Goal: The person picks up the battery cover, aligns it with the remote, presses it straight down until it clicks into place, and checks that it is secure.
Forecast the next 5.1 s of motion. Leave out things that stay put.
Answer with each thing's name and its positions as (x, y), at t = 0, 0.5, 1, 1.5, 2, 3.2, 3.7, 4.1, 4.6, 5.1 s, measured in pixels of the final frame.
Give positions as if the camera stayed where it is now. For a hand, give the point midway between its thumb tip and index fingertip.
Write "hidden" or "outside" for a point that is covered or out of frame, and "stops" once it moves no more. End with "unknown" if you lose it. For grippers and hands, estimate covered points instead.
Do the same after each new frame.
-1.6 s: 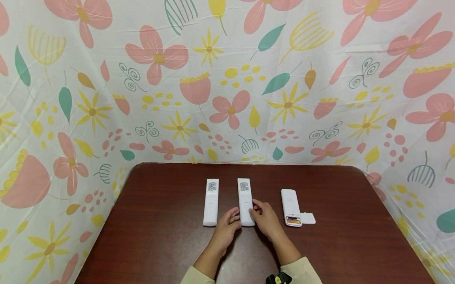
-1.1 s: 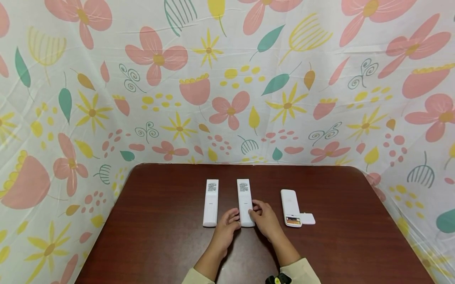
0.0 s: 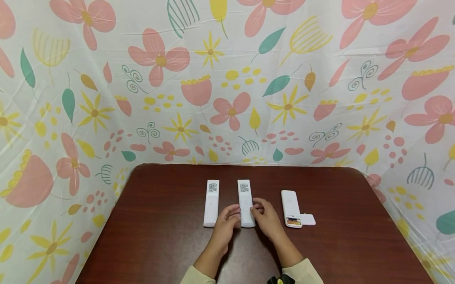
left hand: (247, 211) (252, 212) (257, 212) (261, 212) (265, 213) (275, 220) (278, 221) (281, 223) (285, 224) (289, 223)
right hand: (259, 204) (264, 203) (269, 203) (277, 201) (285, 202) (301, 206) (311, 211) (314, 214) stops

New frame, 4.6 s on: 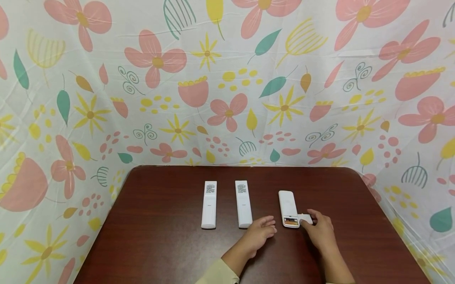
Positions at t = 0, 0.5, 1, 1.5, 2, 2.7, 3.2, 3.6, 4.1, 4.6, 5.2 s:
right hand: (313, 216) (312, 215) (313, 215) (313, 217) (312, 217) (309, 217) (307, 216) (304, 216) stops

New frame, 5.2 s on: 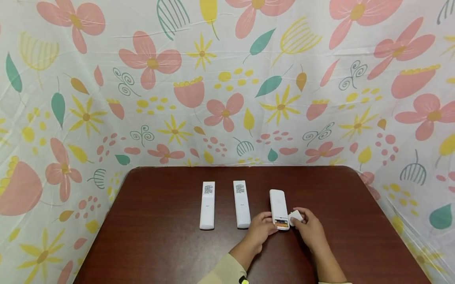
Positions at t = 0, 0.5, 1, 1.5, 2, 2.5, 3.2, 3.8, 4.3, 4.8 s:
short white rounded remote: (279, 209) (276, 207) (274, 204) (270, 201) (263, 198) (255, 195) (251, 195) stops
small white battery cover: (295, 217) (292, 213) (289, 211) (285, 210) (279, 209) (275, 209) (266, 210) (259, 212) stops
left hand: (283, 221) (280, 219) (277, 215) (273, 211) (266, 207) (259, 205) (256, 205) stops
right hand: (300, 213) (299, 211) (295, 209) (292, 207) (285, 207) (284, 206) (275, 208) (270, 210) stops

